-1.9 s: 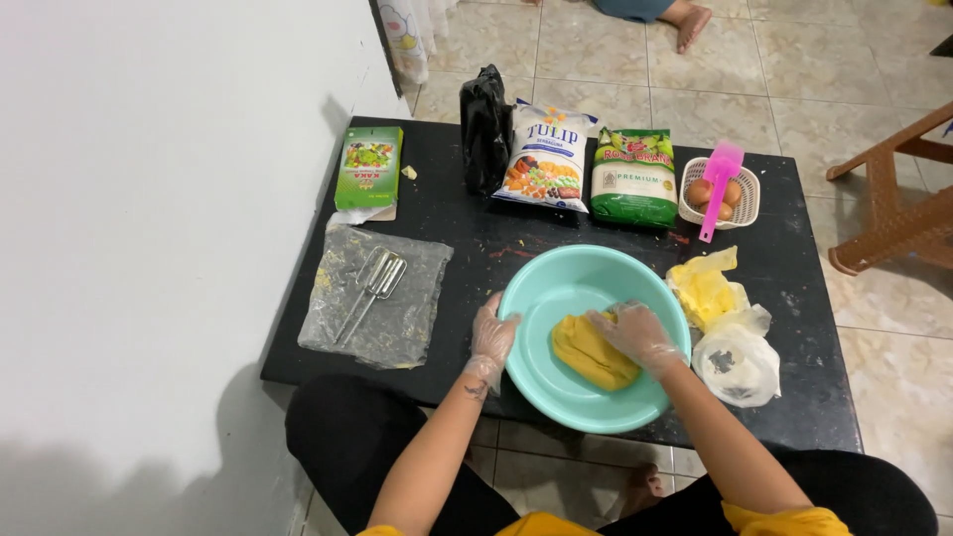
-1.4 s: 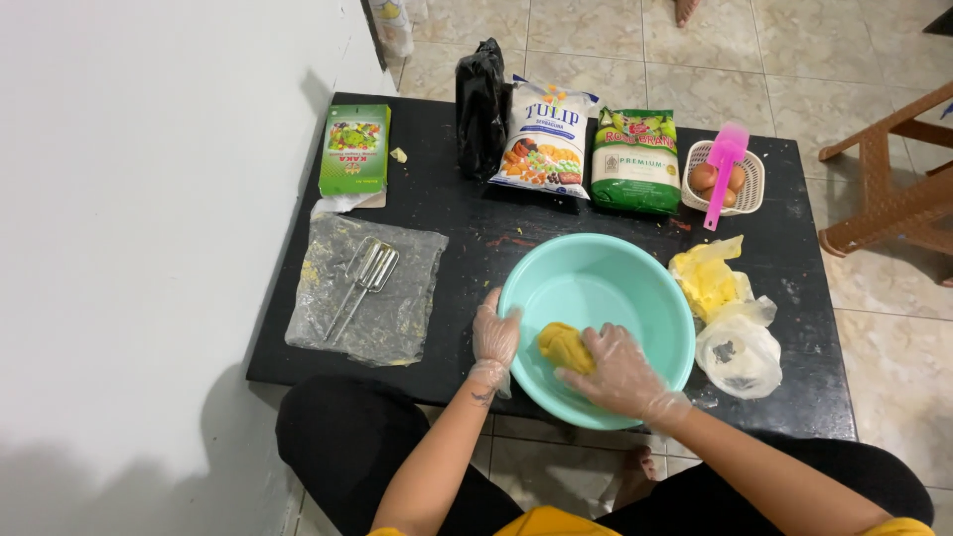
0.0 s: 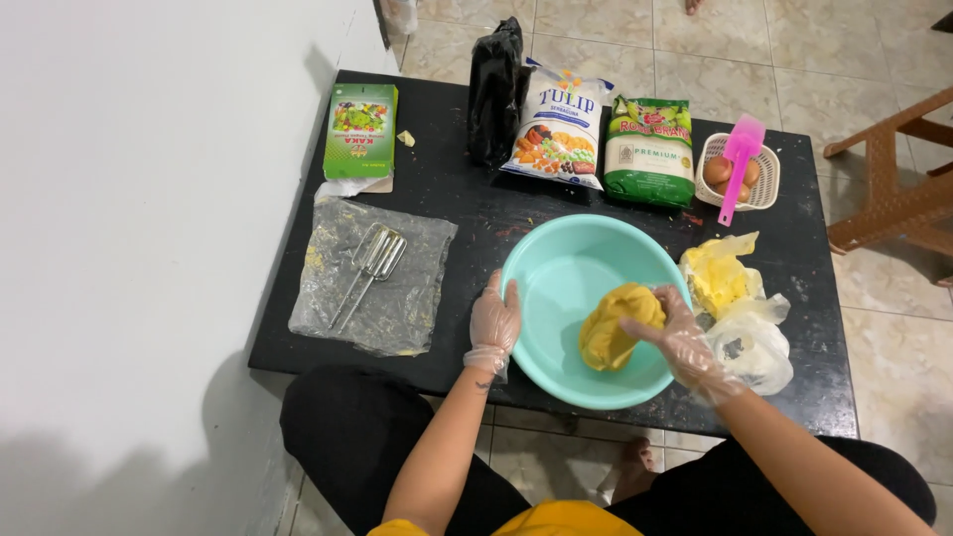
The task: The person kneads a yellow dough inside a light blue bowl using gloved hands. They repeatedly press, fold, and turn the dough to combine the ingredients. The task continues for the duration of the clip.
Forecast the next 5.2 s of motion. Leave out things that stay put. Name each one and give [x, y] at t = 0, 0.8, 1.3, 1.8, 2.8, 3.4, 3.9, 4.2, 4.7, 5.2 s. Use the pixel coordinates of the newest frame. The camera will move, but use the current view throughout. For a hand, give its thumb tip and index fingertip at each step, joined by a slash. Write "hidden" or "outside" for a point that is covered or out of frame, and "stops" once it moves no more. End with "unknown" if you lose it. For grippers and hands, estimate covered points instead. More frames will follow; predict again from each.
yellow dough: [618, 326] [573, 362] [573, 323] [617, 356] [600, 320] [599, 361] [582, 352] [600, 336] [627, 388] [572, 365]
light blue plastic bowl: [596, 311] [613, 343] [611, 338] [603, 336] [603, 335] [603, 335] [602, 337] [604, 333] [607, 340] [605, 341]
left hand: [517, 286]/[508, 273] [539, 280]/[528, 274] [536, 279]/[525, 273] [524, 286]/[515, 279] [524, 290]/[519, 285] [528, 291]/[518, 285] [520, 293]/[513, 288] [521, 287]/[514, 279] [531, 295]/[521, 287] [526, 296]/[516, 291]
right hand: [614, 324]/[639, 298] [562, 403]/[557, 316] [548, 321]/[582, 296] [613, 375]/[638, 320] [579, 295]/[594, 279] [587, 392]/[573, 321] [541, 346]/[545, 339] [585, 293]/[594, 280] [631, 415]/[620, 345] [536, 352]/[546, 335]

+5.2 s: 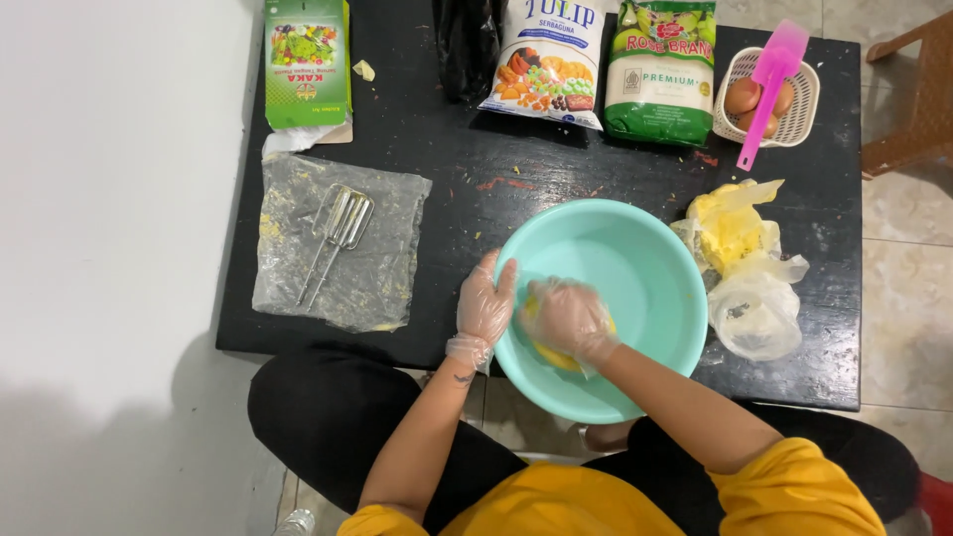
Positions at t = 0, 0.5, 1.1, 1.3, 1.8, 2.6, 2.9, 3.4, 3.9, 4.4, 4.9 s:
yellow dough: [563, 331] [619, 332] [557, 330] [544, 299] [614, 302] [567, 314] [587, 281] [608, 356] [542, 302] [598, 290] [562, 349]
left hand: [511, 263]/[501, 254] [504, 260]/[495, 248] [506, 262]/[496, 262] [508, 261]/[494, 264] [509, 264]/[498, 270] [511, 264]/[501, 252] [512, 266]/[504, 253] [513, 266]/[499, 256] [512, 263]/[501, 250] [522, 267]/[512, 254] [528, 267]/[522, 254]
right hand: [525, 318]/[536, 299] [628, 321]/[677, 262] [530, 352]/[529, 310] [514, 312]/[526, 285] [618, 284]/[641, 278] [520, 312]/[531, 295] [576, 227]/[581, 230] [610, 390]/[609, 331] [509, 299]/[528, 277] [623, 265]/[637, 245] [545, 373]/[540, 321]

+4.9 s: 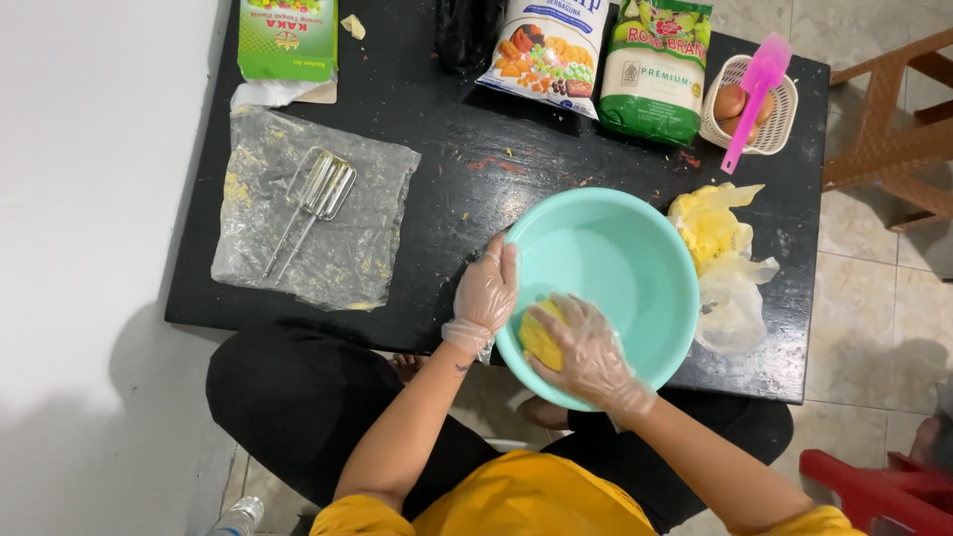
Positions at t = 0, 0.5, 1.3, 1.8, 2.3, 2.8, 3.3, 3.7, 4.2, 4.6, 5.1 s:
yellow dough: [546, 335] [552, 272] [545, 337] [535, 289] [591, 295] [585, 286] [594, 303] [553, 316] [579, 295] [583, 300] [581, 315]
left hand: [519, 250]/[511, 237] [517, 254]/[509, 238] [512, 248]/[503, 233] [515, 242]/[507, 231] [501, 242]/[483, 226] [602, 330]/[616, 291] [590, 321]/[643, 272] [537, 361]/[611, 307] [609, 326]/[606, 316] [634, 277]/[614, 268] [567, 356]/[591, 289]
right hand: [526, 359]/[526, 306] [545, 235]/[555, 237] [533, 375]/[524, 323] [511, 257]/[522, 243] [662, 348]/[670, 310] [659, 335]/[677, 312] [669, 334]/[684, 322] [668, 338]/[680, 313] [664, 340]/[678, 317] [649, 341]/[669, 322] [658, 342]/[679, 322]

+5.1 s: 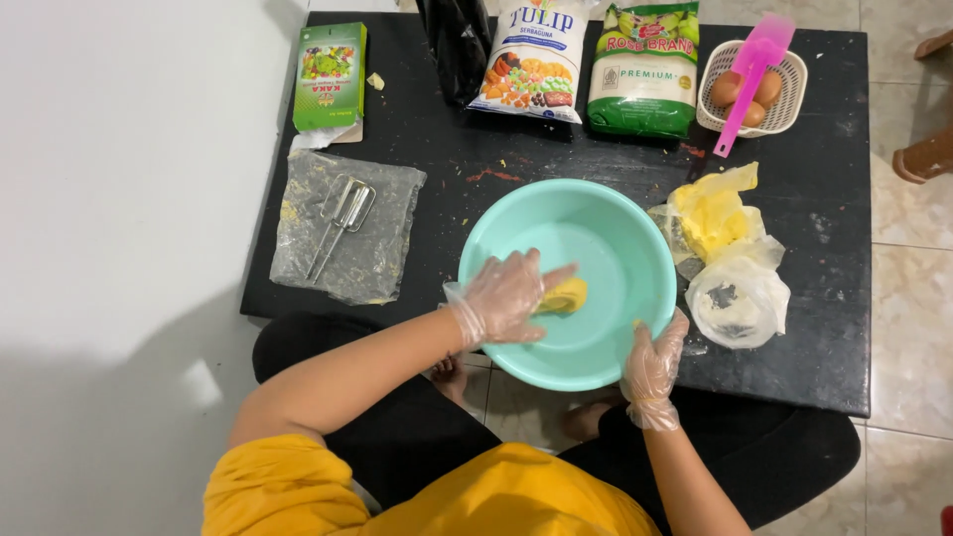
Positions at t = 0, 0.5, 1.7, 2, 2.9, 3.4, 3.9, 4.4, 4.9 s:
yellow dough: [551, 295] [551, 269] [555, 295] [571, 294] [558, 285] [510, 314] [523, 296] [563, 267] [536, 316]
light blue plastic bowl: [567, 284] [568, 279] [580, 276] [579, 276] [562, 273] [525, 294] [528, 297] [565, 276] [561, 276]
left hand: [543, 335]/[566, 271] [566, 321]/[606, 267] [545, 336]/[587, 303] [549, 337]/[605, 311] [588, 287]/[548, 260] [507, 336]/[537, 305] [545, 320]/[560, 305] [584, 255]/[564, 205] [531, 345]/[565, 323]
right hand: [633, 321]/[659, 301] [641, 318]/[658, 299] [648, 312]/[674, 299] [641, 305]/[669, 291] [626, 310]/[655, 295] [591, 323]/[613, 303] [602, 329]/[620, 310] [621, 325]/[648, 315] [622, 315]/[648, 304]

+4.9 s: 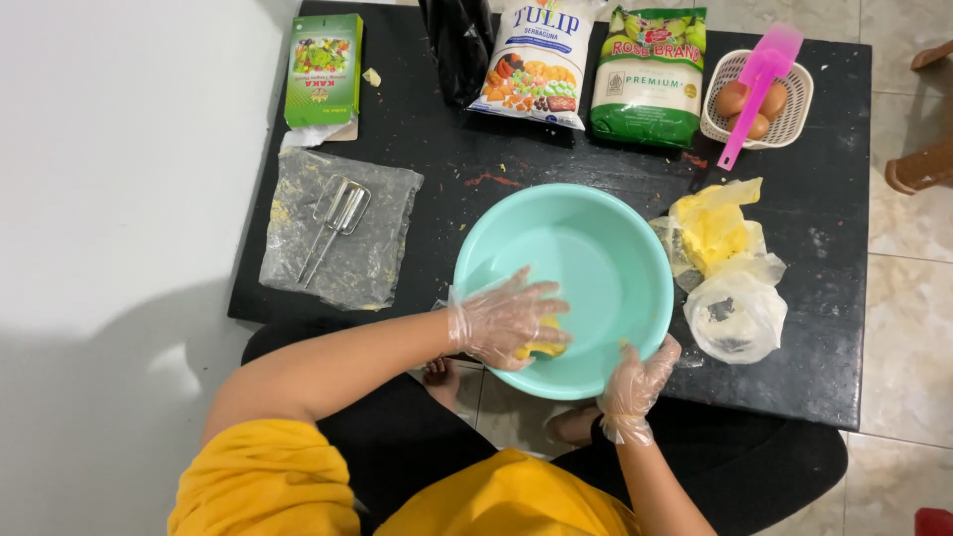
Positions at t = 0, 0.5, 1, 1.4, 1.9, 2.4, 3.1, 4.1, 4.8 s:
yellow dough: [538, 333] [570, 320] [584, 269] [539, 328] [560, 302] [585, 288] [540, 328] [554, 273] [565, 318]
light blue plastic bowl: [563, 290] [565, 292] [589, 282] [572, 280] [568, 279] [569, 276] [529, 314] [576, 275] [576, 273]
left hand: [531, 363]/[566, 340] [578, 335]/[586, 319] [612, 271]/[580, 238] [514, 336]/[571, 297] [602, 335]/[609, 319] [638, 272]/[613, 254] [530, 384]/[594, 342] [573, 271]/[547, 206] [581, 352]/[585, 316]
right hand: [624, 334]/[650, 323] [630, 350]/[655, 331] [639, 332]/[674, 323] [618, 334]/[652, 321] [621, 340]/[645, 332] [619, 332]/[653, 320] [593, 353]/[620, 331] [620, 330]/[653, 320] [625, 337]/[655, 318]

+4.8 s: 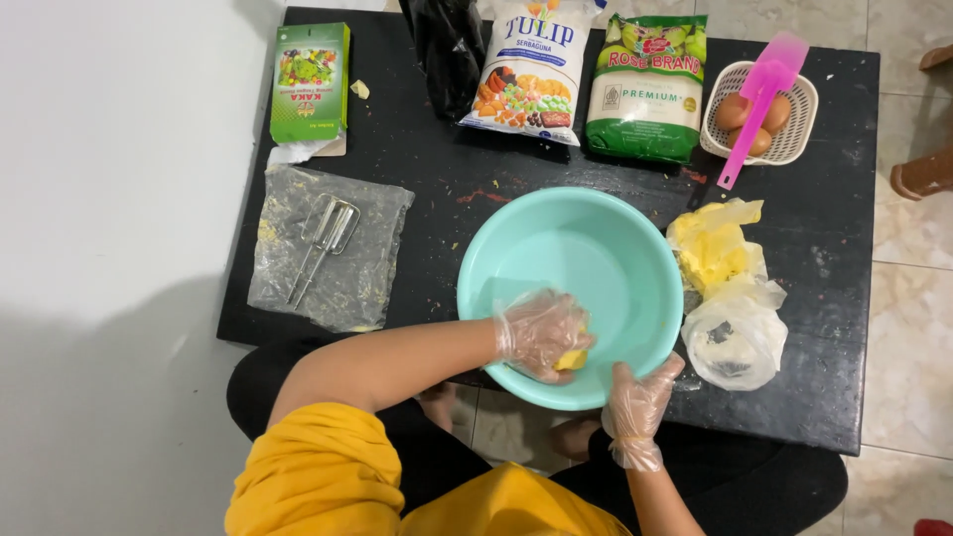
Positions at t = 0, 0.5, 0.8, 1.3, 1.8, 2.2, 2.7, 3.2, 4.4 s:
yellow dough: [560, 342] [587, 296] [566, 325] [567, 366] [575, 327] [563, 305] [563, 323] [555, 289] [542, 360]
light blue plastic bowl: [570, 298] [570, 295] [563, 301] [557, 302] [555, 300] [560, 295] [557, 300] [556, 302] [546, 317]
left hand: [576, 380]/[581, 340] [620, 268]/[593, 274] [594, 340]/[554, 252] [584, 381]/[601, 354] [623, 321]/[596, 314] [589, 267]/[556, 245] [595, 374]/[621, 313] [586, 343]/[600, 289] [537, 384]/[590, 340]
right hand: [621, 366]/[652, 346] [617, 360]/[653, 347] [612, 357]/[649, 343] [603, 352]/[640, 332] [606, 352]/[640, 332] [614, 350]/[648, 331] [608, 349]/[645, 326] [612, 350]/[646, 328] [606, 358]/[637, 336]

